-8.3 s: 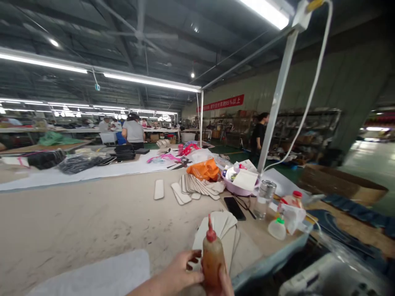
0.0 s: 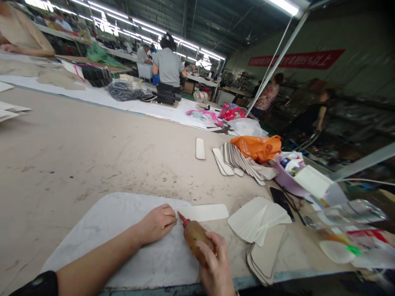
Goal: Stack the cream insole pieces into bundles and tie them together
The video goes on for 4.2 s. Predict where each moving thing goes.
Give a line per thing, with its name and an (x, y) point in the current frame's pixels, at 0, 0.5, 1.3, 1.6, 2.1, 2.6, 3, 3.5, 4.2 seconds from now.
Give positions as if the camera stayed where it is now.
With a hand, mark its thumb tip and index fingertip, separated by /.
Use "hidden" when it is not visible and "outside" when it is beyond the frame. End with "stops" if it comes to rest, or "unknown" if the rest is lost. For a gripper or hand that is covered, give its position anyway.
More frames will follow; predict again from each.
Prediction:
amber glue bottle with red nozzle: (197, 238) (217, 235) (223, 238) (201, 238) (209, 249) (240, 241) (208, 242) (241, 234) (247, 245)
right hand: (208, 253)/(197, 245) (227, 253)/(217, 239) (230, 252)/(228, 242) (211, 254)/(204, 241) (222, 270)/(212, 253) (248, 261)/(240, 244) (222, 264)/(210, 249) (249, 254)/(243, 235) (256, 269)/(249, 246)

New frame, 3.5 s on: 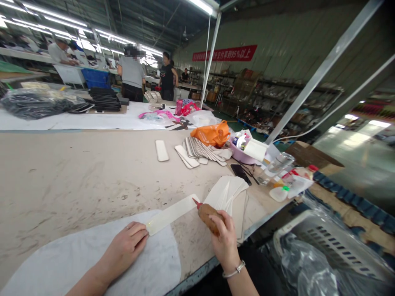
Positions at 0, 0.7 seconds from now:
amber glue bottle with red nozzle: (209, 217) (215, 224)
right hand: (219, 230)/(210, 217) (226, 239)/(215, 224)

